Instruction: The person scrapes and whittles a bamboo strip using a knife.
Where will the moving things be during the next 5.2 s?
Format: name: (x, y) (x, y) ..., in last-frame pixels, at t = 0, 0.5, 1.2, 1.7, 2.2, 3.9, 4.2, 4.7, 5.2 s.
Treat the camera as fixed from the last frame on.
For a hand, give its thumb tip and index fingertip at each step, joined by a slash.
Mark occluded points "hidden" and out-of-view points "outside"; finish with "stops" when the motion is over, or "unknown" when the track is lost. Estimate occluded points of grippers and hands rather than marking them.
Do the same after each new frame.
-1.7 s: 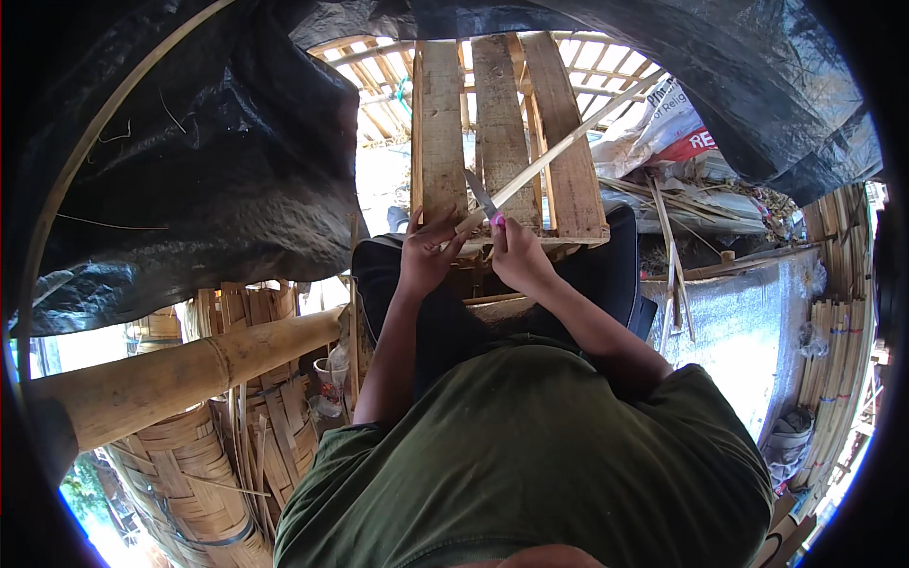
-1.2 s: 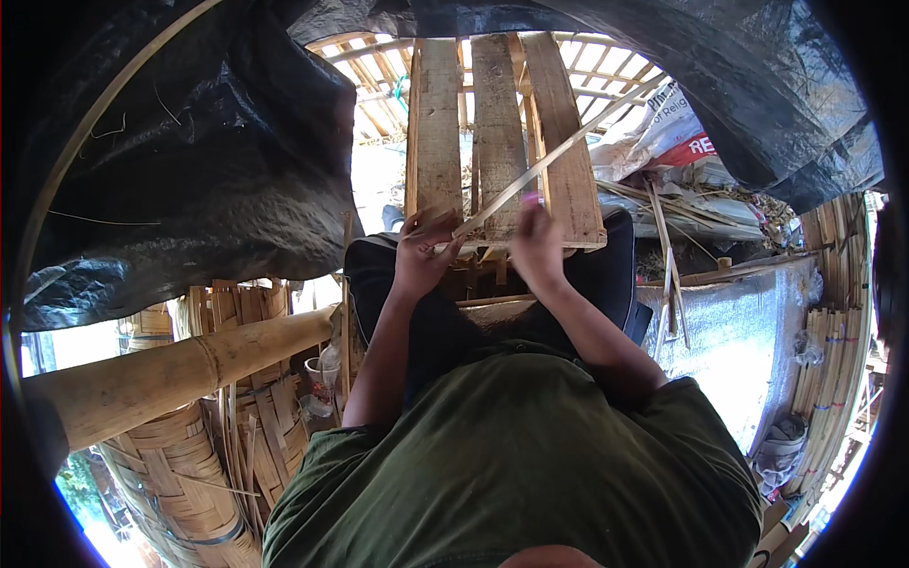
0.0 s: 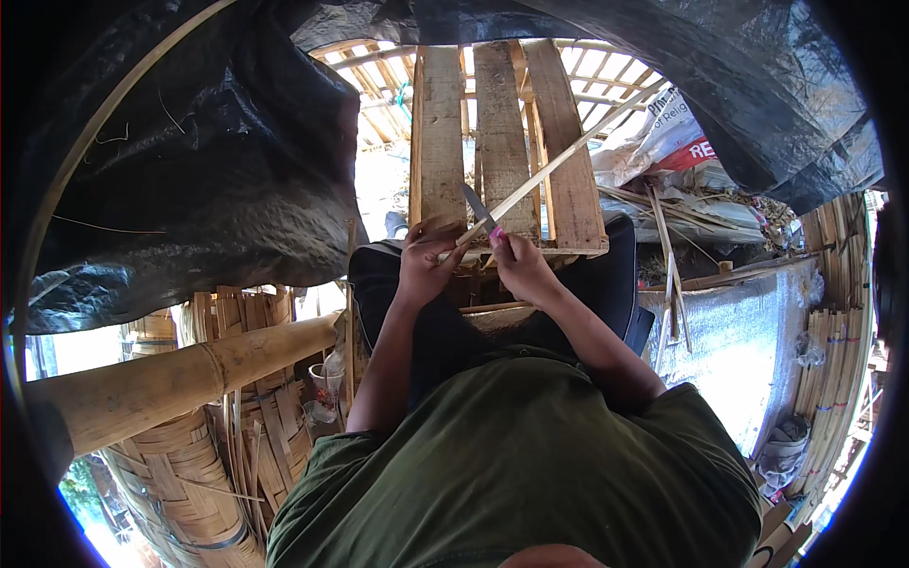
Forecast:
knife with pink handle: (490, 223) (530, 197) (479, 226) (477, 231) (473, 233) (462, 221) (478, 196) (483, 202) (489, 214)
left hand: (461, 250)/(461, 244) (462, 248)/(461, 243) (461, 247)/(460, 246) (464, 246)/(464, 239) (461, 249)/(461, 244) (461, 234)/(456, 235) (466, 235)/(465, 236) (450, 216)/(453, 213) (379, 217)/(380, 212)
right hand: (495, 240)/(497, 252) (535, 204)/(530, 222) (504, 226)/(504, 254) (486, 235)/(493, 259) (484, 243)/(479, 261) (467, 220)/(461, 244) (475, 213)/(483, 194) (478, 217)/(483, 193) (486, 227)/(489, 203)

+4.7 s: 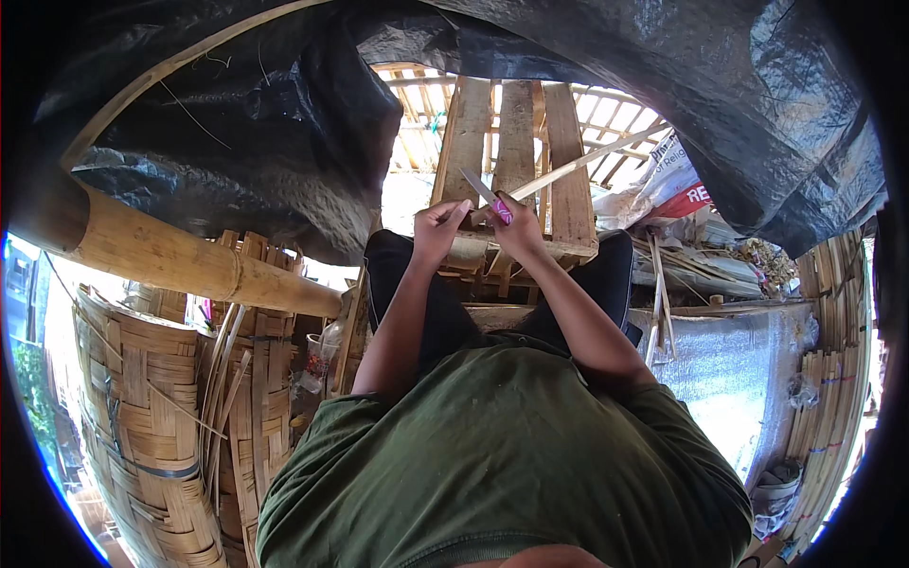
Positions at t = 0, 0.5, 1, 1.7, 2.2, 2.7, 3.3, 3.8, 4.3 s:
knife with pink handle: (493, 200) (496, 210) (496, 213) (535, 189) (522, 185) (520, 185) (564, 191) (557, 173) (542, 192)
left hand: (463, 205)/(466, 205) (407, 188)/(409, 184) (435, 207)/(415, 166) (469, 236)/(468, 236) (473, 225)/(475, 210) (485, 223)/(480, 220) (484, 212)/(483, 208) stops
right hand: (487, 212)/(494, 194) (492, 220)/(497, 201) (496, 226)/(501, 203) (534, 202)/(543, 189) (525, 196)/(530, 189) (521, 195)/(528, 191) (571, 198)/(571, 203) (560, 165)/(570, 183) (542, 176)/(551, 194)

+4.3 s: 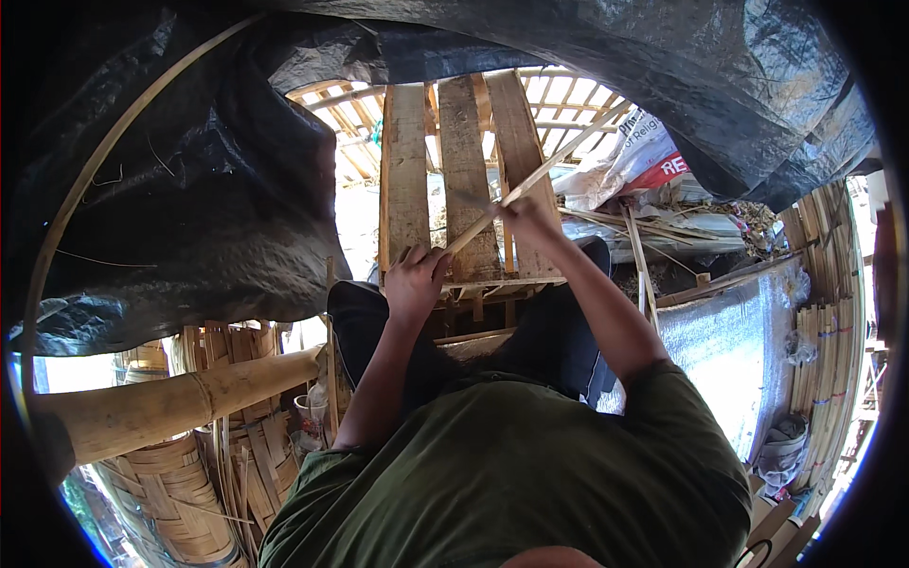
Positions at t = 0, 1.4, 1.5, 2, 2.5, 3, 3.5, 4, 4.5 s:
long pale bamboo strip: (528, 182) (522, 185) (525, 183) (527, 180) (526, 180) (529, 178) (528, 179) (528, 186) (516, 212)
knife with pink handle: (503, 212) (467, 230) (498, 201) (500, 193) (533, 188) (533, 195) (536, 198) (545, 196) (566, 197)
left hand: (448, 257)/(440, 257) (447, 254)/(444, 252) (449, 252)/(446, 251) (448, 252)/(441, 255) (447, 252)/(440, 250) (444, 257)/(432, 252) (445, 259)/(430, 256) (442, 272)/(431, 267) (371, 336)/(358, 328)
right hand: (501, 195)/(514, 210) (481, 215)/(491, 226) (485, 211)/(495, 220) (501, 196)/(514, 210) (538, 192)/(542, 196) (534, 211)/(543, 202) (533, 213)/(543, 205) (547, 215)/(551, 203) (561, 205)/(566, 201)

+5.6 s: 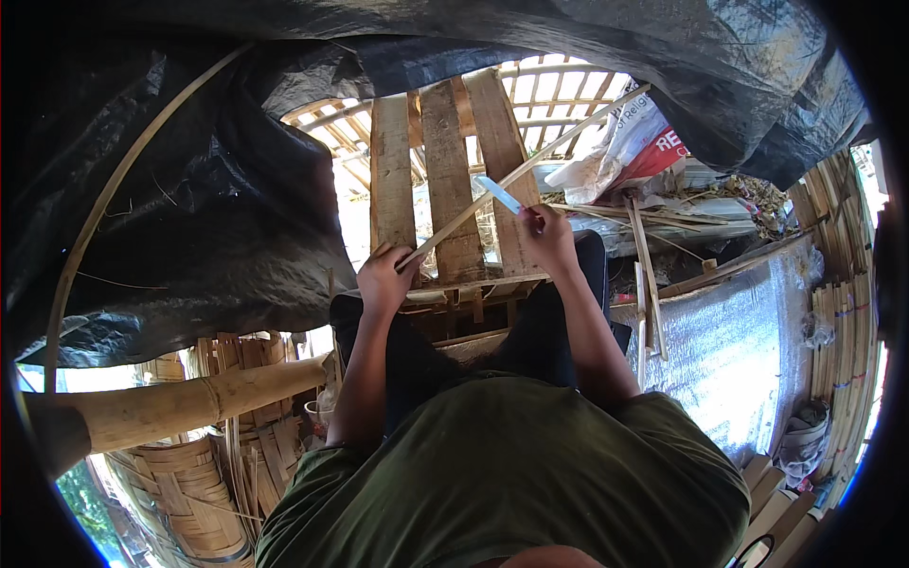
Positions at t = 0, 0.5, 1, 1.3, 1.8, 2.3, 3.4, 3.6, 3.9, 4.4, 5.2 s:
long pale bamboo strip: (508, 180) (511, 180) (500, 186) (496, 191) (491, 191) (485, 200) (495, 186) (508, 182) (494, 189) (484, 195) (484, 195)
knife with pink handle: (517, 209) (476, 202) (478, 209) (451, 227) (513, 181) (493, 200) (469, 149) (489, 129) (444, 155) (428, 158) (432, 168)
right hand: (520, 213)/(524, 216) (478, 196)/(492, 207) (476, 202)/(490, 215) (455, 223)/(476, 235) (513, 183)/(525, 198) (505, 205)/(506, 204) (474, 150)/(478, 147) (483, 127)/(492, 126) (453, 150)/(451, 148) (437, 167)/(431, 164) (437, 173)/(445, 167)

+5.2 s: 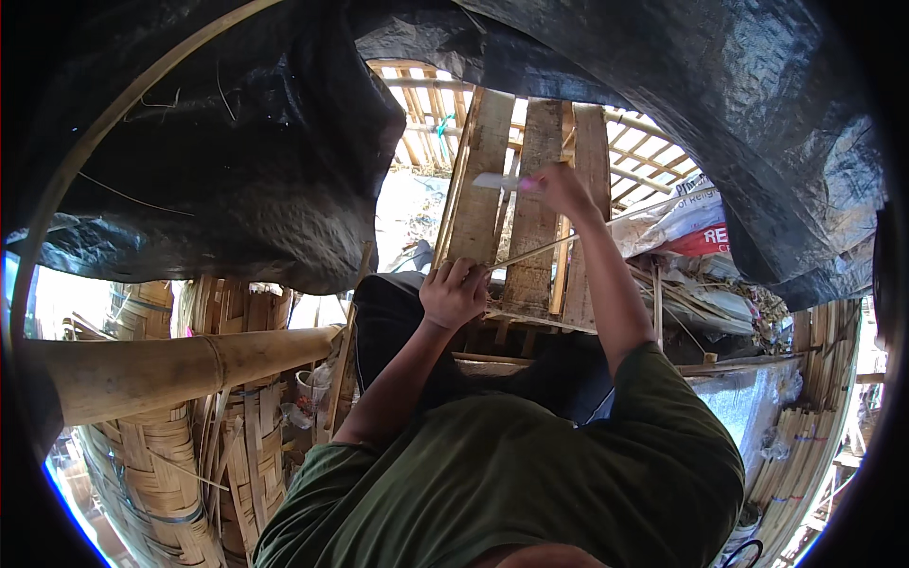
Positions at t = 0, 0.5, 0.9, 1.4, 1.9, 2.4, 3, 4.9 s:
long pale bamboo strip: (571, 239) (581, 236) (591, 232) (595, 223) (596, 248) (615, 251) (578, 254) (579, 263)
knife with pink handle: (518, 183) (587, 171) (586, 254) (606, 309) (612, 318) (560, 265) (546, 262) (546, 271)
left hand: (479, 273)/(482, 271) (482, 270)/(483, 269) (481, 267)/(479, 265) (485, 248)/(474, 244) (493, 277)/(489, 276) (509, 290)/(504, 291) (382, 385)/(412, 377) (489, 314)/(487, 290)
right hand: (523, 191)/(530, 187) (586, 175)/(594, 178) (586, 264)/(585, 269) (603, 321)/(602, 321) (602, 327)/(610, 326) (555, 277)/(562, 268) (543, 269)/(551, 253) (551, 281)/(553, 258)

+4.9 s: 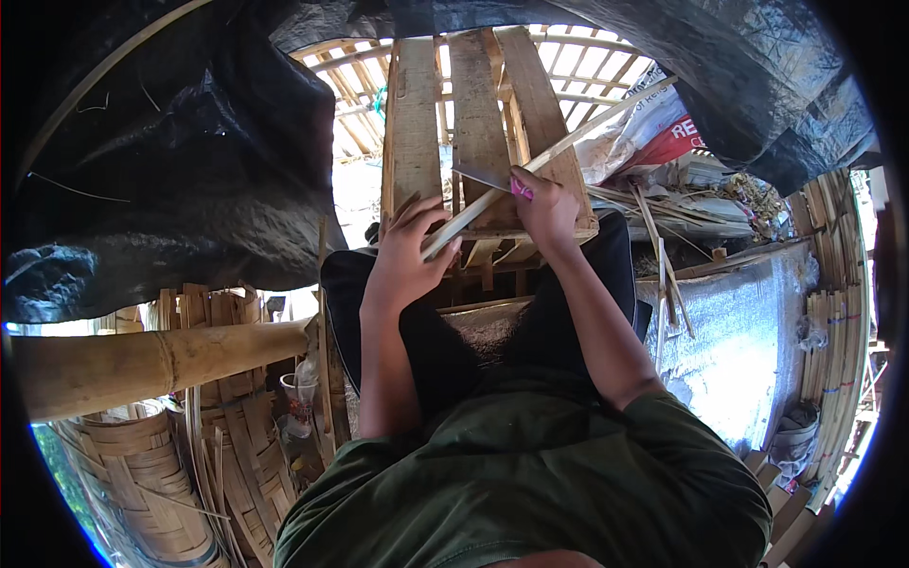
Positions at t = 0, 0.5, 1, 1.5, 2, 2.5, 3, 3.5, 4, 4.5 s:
long pale bamboo strip: (540, 160) (543, 161) (549, 154) (548, 157) (546, 156) (547, 156) (550, 157) (551, 153) stops
knife with pink handle: (510, 186) (537, 170) (531, 167) (518, 181) (541, 160) (503, 185) (522, 175) (538, 173) (560, 178) (556, 182)
left hand: (454, 237)/(445, 212) (458, 233)/(459, 226) (457, 231)/(457, 220) stops
right hand: (518, 196)/(513, 169) (531, 170)/(539, 175) (529, 163)/(545, 181) (520, 175)/(532, 192) (530, 164)/(542, 184) (512, 172)/(533, 196) (517, 174)/(531, 199) (549, 185)/(549, 189) (562, 184)/(568, 193) (554, 187)/(563, 202)

